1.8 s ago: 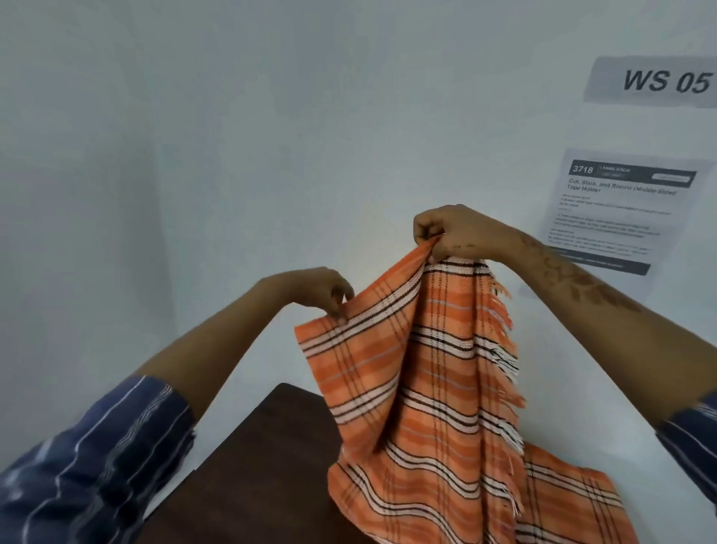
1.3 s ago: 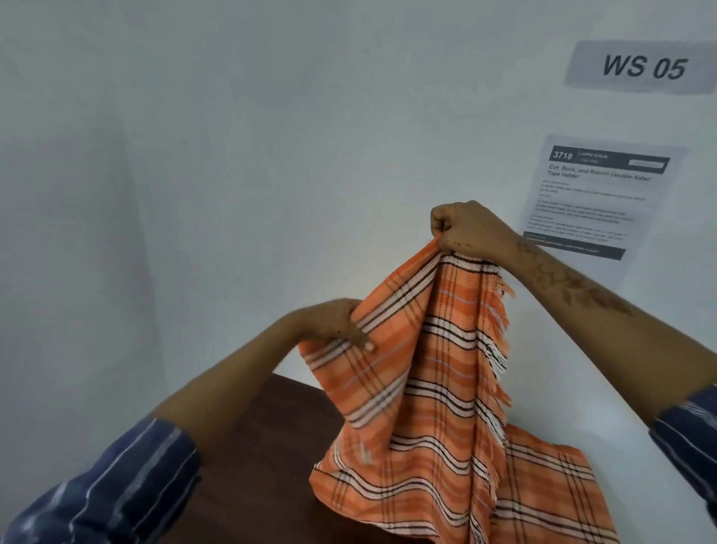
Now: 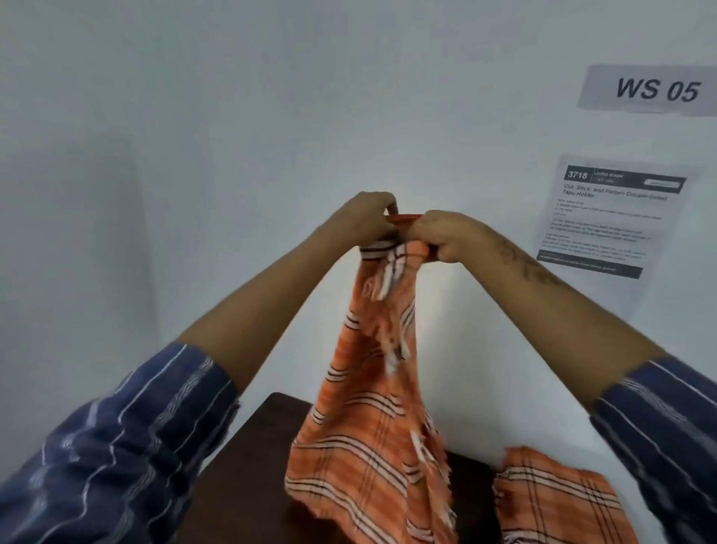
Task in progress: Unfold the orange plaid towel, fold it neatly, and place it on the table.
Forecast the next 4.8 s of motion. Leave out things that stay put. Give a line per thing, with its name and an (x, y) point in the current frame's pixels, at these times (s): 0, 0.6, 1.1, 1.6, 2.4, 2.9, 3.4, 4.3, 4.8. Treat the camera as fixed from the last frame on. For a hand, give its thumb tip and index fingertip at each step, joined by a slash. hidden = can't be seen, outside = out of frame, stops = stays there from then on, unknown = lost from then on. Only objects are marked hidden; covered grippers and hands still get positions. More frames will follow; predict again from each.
orange plaid fringed towel: (375, 393) (377, 352) (359, 395) (372, 398) (387, 386) (374, 402) outside outside (283, 539)
left hand: (399, 228)/(391, 215) (373, 247)/(392, 223) (364, 328)/(364, 308) (366, 306)/(368, 321) (369, 412)/(364, 400) (327, 419)/(336, 404) outside outside outside
right hand: (403, 244)/(396, 237) (415, 256)/(425, 195) (423, 256)/(420, 255) (438, 269)/(433, 261) (395, 224)/(427, 247) (486, 343)/(488, 345) outside/(610, 521) (519, 537)/(531, 522) (366, 527)/(378, 488)

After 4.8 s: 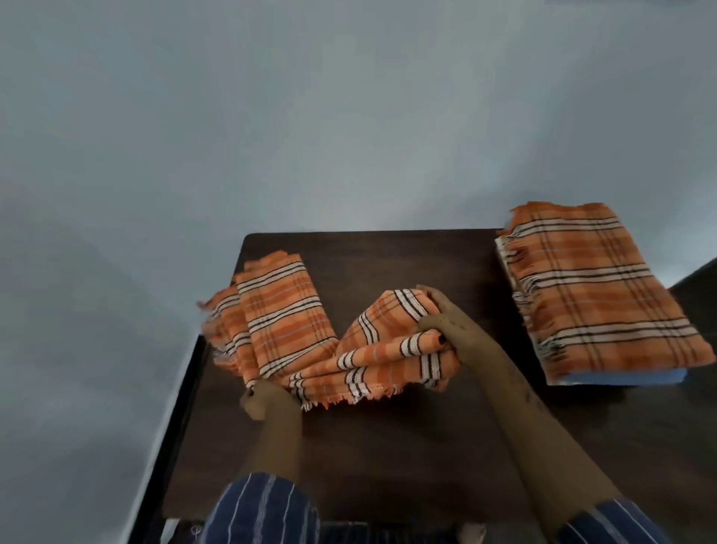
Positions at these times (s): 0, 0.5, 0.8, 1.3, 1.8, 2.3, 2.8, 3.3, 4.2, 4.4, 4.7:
orange plaid fringed towel: (330, 359) (323, 361) (332, 359) (380, 358) (366, 349) (351, 342) (354, 352) (351, 362) (336, 372) (331, 376) (330, 375)
left hand: (275, 383)/(270, 384) (277, 394)/(261, 401) (218, 406)/(187, 435) (250, 385)/(245, 356) (214, 368)/(209, 358) (226, 341)/(240, 344) (227, 369)/(218, 357) (210, 362)/(208, 357) (262, 363)/(233, 346) (326, 362)/(319, 343) (352, 349)/(343, 347)
right hand: (415, 329)/(411, 291) (447, 322)/(463, 294) (434, 367)/(421, 358) (340, 366)/(339, 344) (251, 312)/(252, 315) (239, 358)/(239, 356) (257, 407)/(254, 368) (309, 412)/(296, 398) (416, 332)/(435, 317) (447, 351)/(487, 335) (450, 335)/(452, 333)

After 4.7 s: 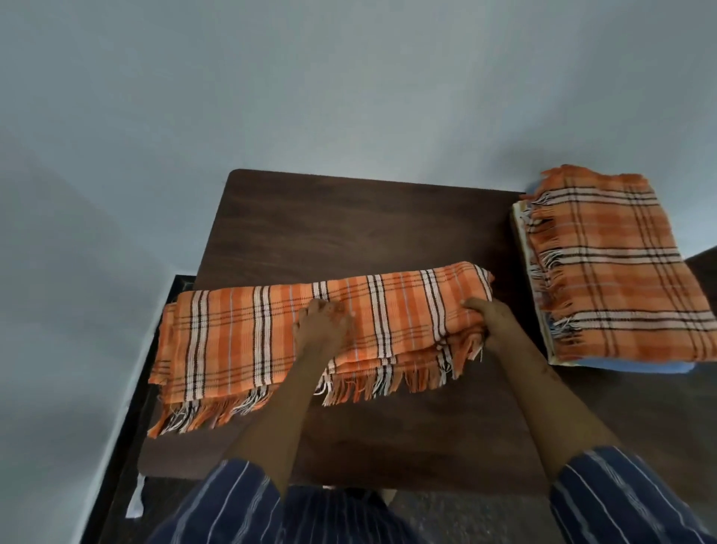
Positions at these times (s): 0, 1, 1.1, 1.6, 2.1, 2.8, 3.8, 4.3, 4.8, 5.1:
orange plaid fringed towel: (325, 337) (347, 379) (343, 374) (349, 379) (368, 349) (362, 364) (665, 274) (657, 257) (639, 263) (653, 260)
left hand: (351, 311)/(340, 307) (300, 360)/(286, 336) (264, 363)/(266, 341) (345, 376)/(317, 344) (294, 326)/(269, 308) (325, 310)/(309, 311) (629, 217)/(614, 215) (617, 201)/(598, 211) (610, 203)/(564, 186) outside/(672, 234)
right hand: (459, 305)/(459, 303) (405, 332)/(421, 312) (405, 332)/(422, 323) (355, 348)/(367, 309) (368, 316)/(385, 292) (367, 318)/(370, 318) outside/(692, 201) outside/(664, 223) (687, 256)/(683, 239) (688, 243)/(705, 221)

